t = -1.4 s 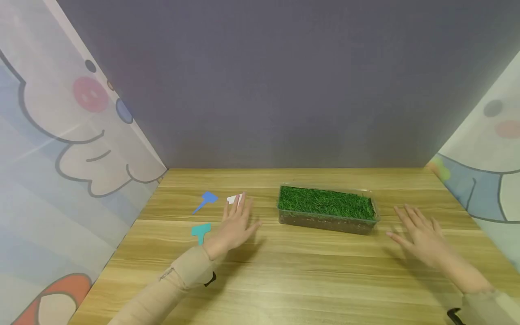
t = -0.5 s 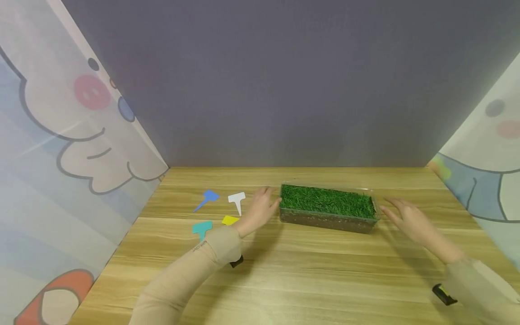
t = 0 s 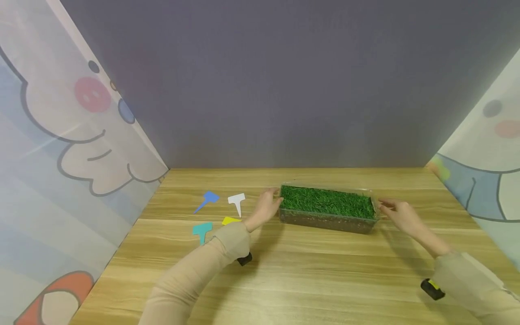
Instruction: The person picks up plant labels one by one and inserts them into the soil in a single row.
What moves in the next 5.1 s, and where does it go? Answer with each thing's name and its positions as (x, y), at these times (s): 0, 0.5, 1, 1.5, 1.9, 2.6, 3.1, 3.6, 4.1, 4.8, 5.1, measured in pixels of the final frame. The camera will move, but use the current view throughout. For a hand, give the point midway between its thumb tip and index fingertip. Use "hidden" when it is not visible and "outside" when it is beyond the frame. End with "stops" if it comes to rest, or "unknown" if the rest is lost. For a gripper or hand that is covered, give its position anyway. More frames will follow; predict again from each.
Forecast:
white plant label: (237, 200) (237, 200) (237, 200) (237, 200) (237, 200) (237, 200) (237, 200) (237, 200) (237, 200) (270, 177) (270, 177)
left hand: (281, 195) (282, 197) (280, 197) (279, 198) (272, 201) (272, 203) (271, 203) (268, 198) (266, 185) (261, 184) (260, 186)
right hand: (386, 204) (383, 207) (382, 206) (382, 207) (378, 212) stops

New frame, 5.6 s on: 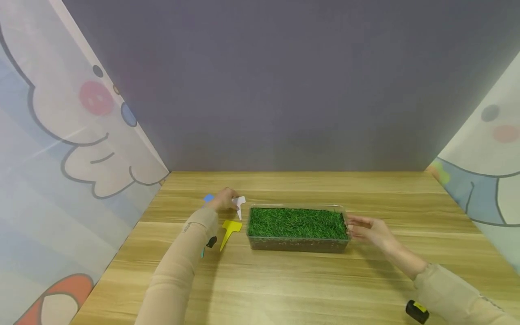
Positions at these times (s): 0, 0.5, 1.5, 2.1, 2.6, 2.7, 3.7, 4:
white plant label: (238, 203) (239, 203) (236, 199) (238, 196) (241, 195) (242, 194) (261, 183) (275, 187)
left hand: (236, 206) (237, 208) (235, 199) (235, 192) (240, 189) (241, 189) (263, 179) (277, 183)

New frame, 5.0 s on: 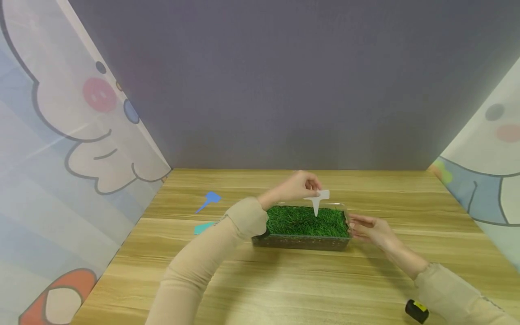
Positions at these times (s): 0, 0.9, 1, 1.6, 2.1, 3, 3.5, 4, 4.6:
white plant label: (316, 199) (332, 207) (332, 208) (334, 211) (334, 214) stops
left hand: (323, 195) (339, 205) (339, 206) (343, 210) (344, 213) (342, 219) (343, 218) (335, 212) (312, 205)

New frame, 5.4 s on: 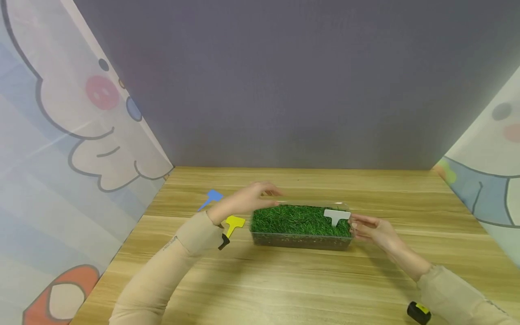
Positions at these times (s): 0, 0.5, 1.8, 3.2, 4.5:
left hand: (281, 201) (259, 202) (233, 226) stops

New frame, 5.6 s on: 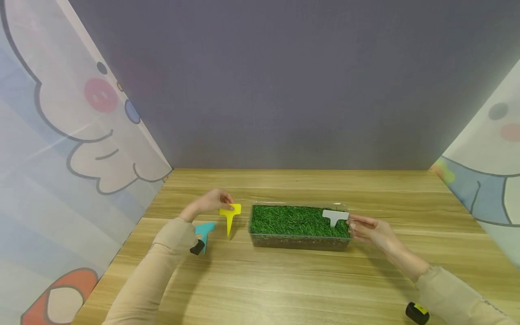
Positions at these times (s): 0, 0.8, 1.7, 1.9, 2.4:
yellow plant label: (230, 213) (233, 201) (250, 194) (257, 192) (274, 194)
left hand: (231, 210) (234, 198) (252, 190) (259, 189) (278, 191)

